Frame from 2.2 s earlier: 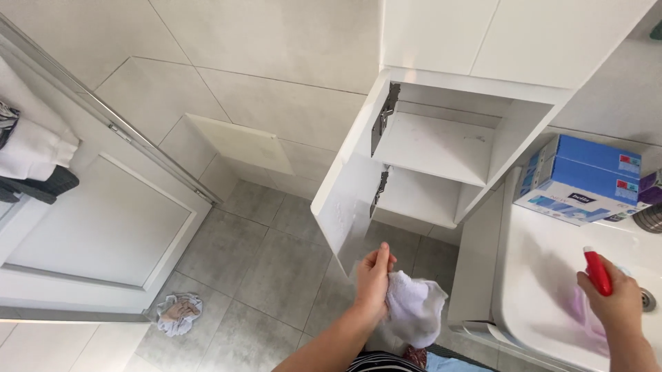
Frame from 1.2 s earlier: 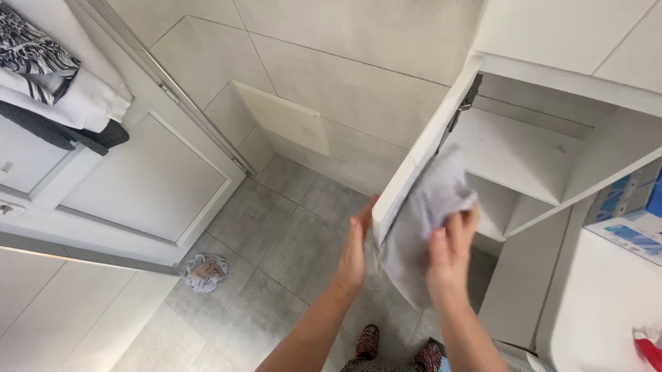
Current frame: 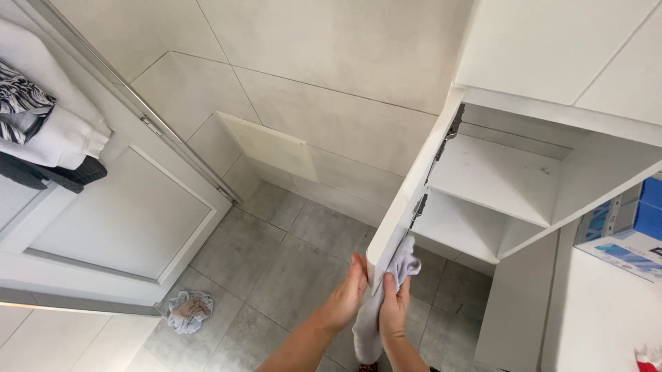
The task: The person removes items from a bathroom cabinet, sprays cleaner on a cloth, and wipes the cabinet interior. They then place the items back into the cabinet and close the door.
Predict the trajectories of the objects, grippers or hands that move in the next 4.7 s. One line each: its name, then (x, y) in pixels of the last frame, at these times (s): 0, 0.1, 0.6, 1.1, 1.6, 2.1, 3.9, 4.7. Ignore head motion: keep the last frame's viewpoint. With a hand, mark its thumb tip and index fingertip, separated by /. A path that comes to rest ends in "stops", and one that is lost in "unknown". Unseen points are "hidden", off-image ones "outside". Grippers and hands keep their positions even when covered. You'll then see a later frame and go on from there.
pale lilac cleaning cloth: (385, 289) (373, 309) (417, 232) (436, 184) (392, 240) (440, 193) (454, 209) (462, 214)
left hand: (354, 255)/(392, 248) (352, 256)/(387, 250) (356, 265)/(387, 253) (363, 260)/(391, 240) (369, 255)/(398, 248) (372, 258)/(394, 227) (428, 303)/(431, 299) (440, 285)/(445, 282)
right hand: (390, 275)/(397, 259) (389, 274)/(396, 273) (434, 181)/(437, 171) (434, 169)/(451, 142) (387, 256)/(394, 247) (429, 140)/(424, 133) (455, 158)/(468, 148) (438, 167)/(438, 158)

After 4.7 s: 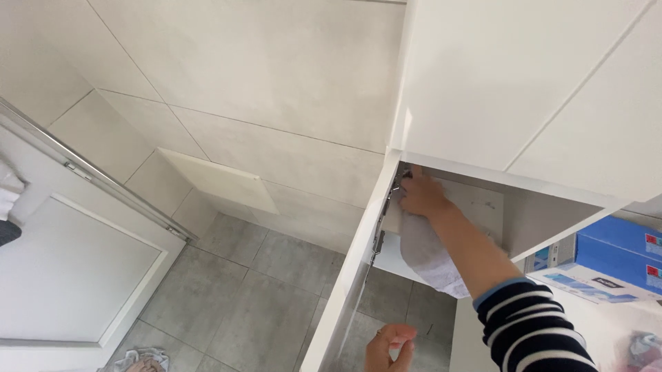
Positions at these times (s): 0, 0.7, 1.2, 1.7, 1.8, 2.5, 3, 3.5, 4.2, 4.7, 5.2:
pale lilac cleaning cloth: (429, 248) (438, 304) (447, 231) (444, 251) (449, 254) (438, 310) (438, 275) (420, 256) (417, 262) (418, 348) (427, 275)
left hand: (409, 337)/(414, 332) (409, 360)/(417, 357) (406, 343)/(414, 342) (412, 330)/(419, 330) (414, 333)/(420, 332) (419, 355)/(428, 353) (413, 348)/(421, 345) (404, 331)/(412, 329) (413, 345)/(420, 341) outside/(419, 348) (396, 345)/(397, 332)
right hand: (402, 200)/(402, 190) (447, 283)/(441, 267) (396, 208)/(399, 196) (456, 200)/(477, 196) (465, 200)/(489, 198) (459, 269)/(473, 273) (472, 232)/(482, 230) (409, 191)/(408, 189) (397, 243)/(400, 238) (432, 327)/(430, 321) (430, 243)/(436, 248)

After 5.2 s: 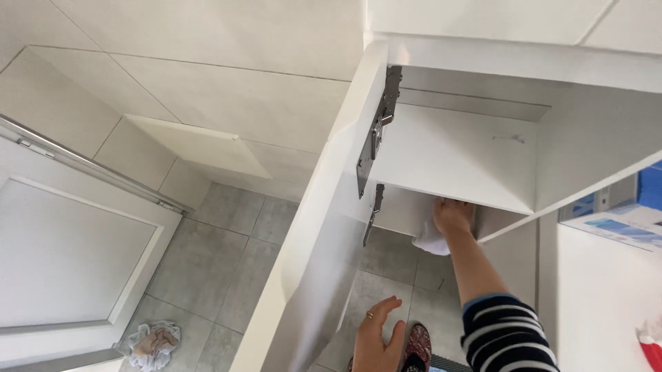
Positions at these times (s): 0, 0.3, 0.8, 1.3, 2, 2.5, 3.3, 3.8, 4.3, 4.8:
pale lilac cleaning cloth: (434, 234) (445, 249) (430, 255) (432, 243) (435, 237) (425, 240) (417, 236) (416, 275) (423, 239) (441, 249)
small clear plastic piece: hidden hidden hidden hidden (389, 200) (385, 250) (390, 258) (387, 259) (387, 263) (381, 267)
left hand: (401, 318)/(403, 302) (400, 303)/(402, 288) (410, 209)/(401, 193) (414, 176)/(398, 155) (406, 221)/(394, 203) (399, 279)/(387, 255) (402, 293)/(390, 265) (396, 299)/(385, 267) (395, 298)/(386, 269) (390, 303)/(379, 274)
right hand: (437, 198)/(444, 203) (396, 211)/(398, 201) (432, 211)/(442, 207) (426, 228)/(434, 219) (418, 220)/(419, 214) (403, 196)/(407, 188) (389, 219)/(381, 209) (398, 261)/(387, 252) (398, 244)/(394, 228) (413, 244)/(418, 228)

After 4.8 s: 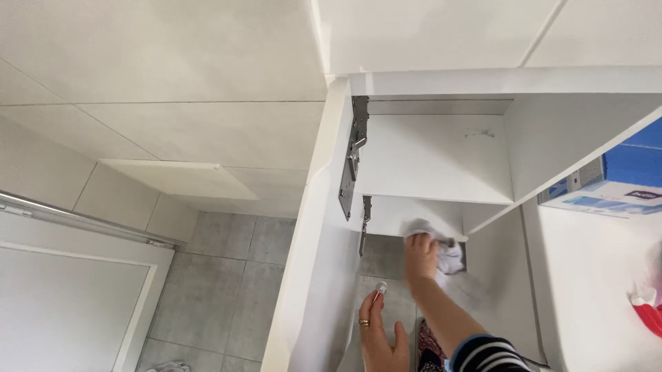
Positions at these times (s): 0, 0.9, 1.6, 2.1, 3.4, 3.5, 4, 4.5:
pale lilac cleaning cloth: (440, 253) (456, 309) (453, 287) (445, 293) (407, 298) (408, 315) (433, 240) (421, 237)
small clear plastic piece: (382, 287) (400, 250) hidden hidden hidden hidden hidden hidden
left hand: (396, 324)/(381, 294) (416, 271)/(400, 250) (412, 194)/(398, 181) (399, 215)/(394, 202) (401, 341)/(384, 314) (428, 348)/(380, 292) (440, 302)/(429, 276) (423, 286)/(420, 269)
right hand: (411, 252)/(414, 235) (468, 278)/(460, 265) (465, 297)/(459, 288) (460, 295)/(461, 292) (424, 285)/(413, 269) (435, 297)/(427, 265) (404, 170)/(403, 144) (393, 161)/(389, 143)

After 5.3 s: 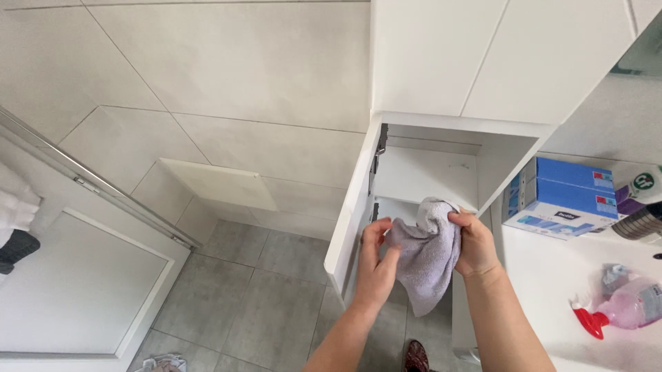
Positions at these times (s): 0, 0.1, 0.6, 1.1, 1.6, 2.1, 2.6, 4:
pale lilac cleaning cloth: (426, 253) (430, 261) (455, 286) (427, 279) (446, 298) (423, 276) (411, 218) (448, 239)
left hand: (397, 251)/(393, 227) (412, 249)/(413, 222) (430, 280)/(427, 269) (413, 243)/(413, 243) (407, 255)/(396, 242) (402, 251)/(424, 252) (384, 253)/(397, 246) (394, 258)/(410, 252)
right hand: (450, 215)/(437, 205) (448, 222)/(436, 213) (472, 248)/(472, 244) (465, 293)/(460, 285) (472, 271)/(463, 268) (418, 256)/(420, 230) (377, 181)/(376, 168) (446, 199)/(455, 184)

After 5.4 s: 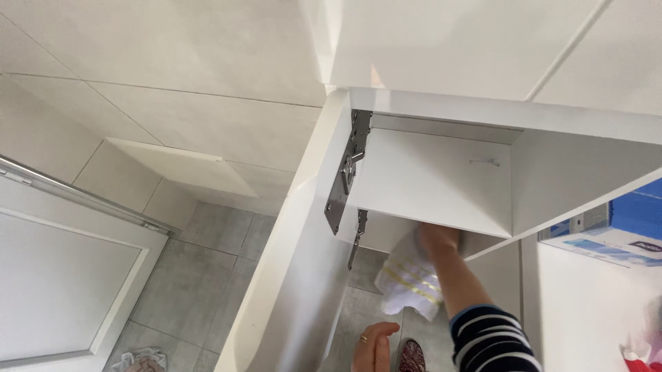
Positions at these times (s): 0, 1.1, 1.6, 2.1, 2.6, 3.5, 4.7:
pale lilac cleaning cloth: (414, 274) (367, 277) (465, 289) (555, 230) (487, 265) (430, 265) outside
left hand: (381, 335)/(399, 330) (374, 357)/(394, 357) (388, 356)/(411, 360) (427, 351)/(455, 361) (431, 343)/(457, 345) (434, 330)/(402, 279) (497, 358)/(499, 342)
right hand: (418, 224)/(418, 206) (373, 254)/(367, 235) (472, 289)/(466, 260) (615, 170)/outside (527, 229)/(566, 212) (450, 248)/(460, 242) (629, 254)/outside

